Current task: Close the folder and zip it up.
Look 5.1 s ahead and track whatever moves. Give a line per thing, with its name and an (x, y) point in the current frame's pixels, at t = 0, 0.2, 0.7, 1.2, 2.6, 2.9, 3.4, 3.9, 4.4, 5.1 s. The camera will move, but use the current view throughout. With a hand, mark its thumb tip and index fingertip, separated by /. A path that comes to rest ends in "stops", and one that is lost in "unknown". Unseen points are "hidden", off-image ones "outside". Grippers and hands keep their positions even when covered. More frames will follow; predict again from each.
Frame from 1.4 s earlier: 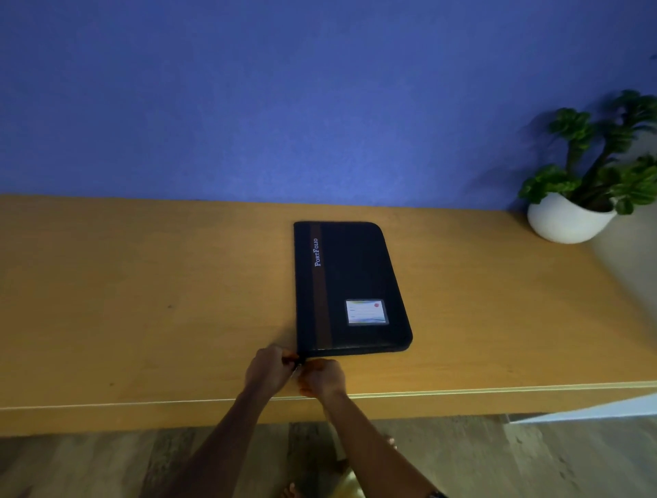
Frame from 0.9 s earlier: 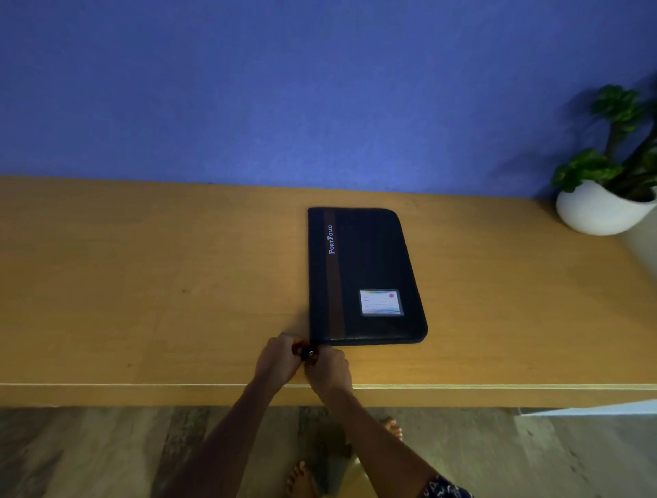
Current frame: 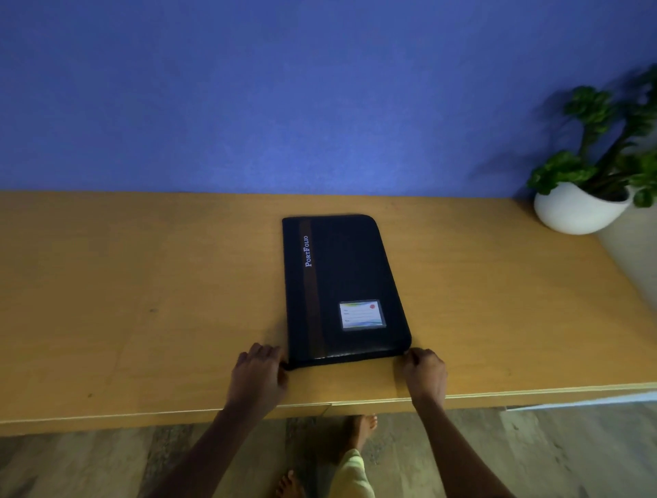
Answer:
left hand: (283, 377)/(282, 356) (332, 363)/(333, 333) (385, 321)/(410, 314) (393, 310)/(419, 306) (357, 223)/(351, 210) (357, 224)/(350, 212) (299, 228)/(274, 222) (295, 231)/(281, 227) (296, 231)/(278, 227) (335, 264)/(318, 249)
right hand: (413, 357)/(407, 360) (414, 354)/(414, 351) (411, 356)/(409, 349) (415, 331)/(413, 323) (380, 226)/(378, 223) (366, 212)/(362, 211) (356, 211)/(359, 209) (313, 213)/(317, 209) (293, 212)/(292, 214) (347, 270)/(342, 254)

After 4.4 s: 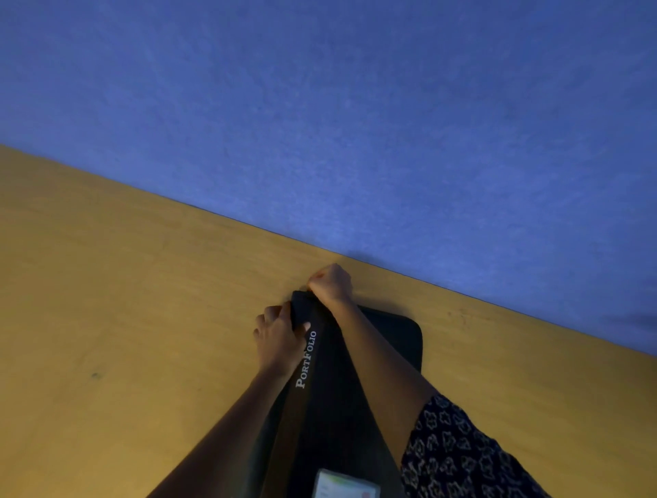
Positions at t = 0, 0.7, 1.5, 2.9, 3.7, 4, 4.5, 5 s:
black zippered portfolio folder: (343, 396) (337, 406) (337, 406) (337, 410) (315, 378) (250, 333) (232, 307) (221, 311)
left hand: (306, 322)/(288, 303) (338, 406)/(325, 365) outside/(338, 446) (290, 491)/(259, 419) (225, 415)/(224, 399) (153, 362)/(155, 350) (145, 314)/(145, 306) (179, 316)/(149, 277)
right hand: (314, 287)/(314, 286) (354, 412)/(356, 384) outside/(369, 478) outside/(408, 483) (345, 470)/(369, 453) (270, 412)/(290, 395) (243, 377)/(261, 358) (256, 355)/(289, 329)

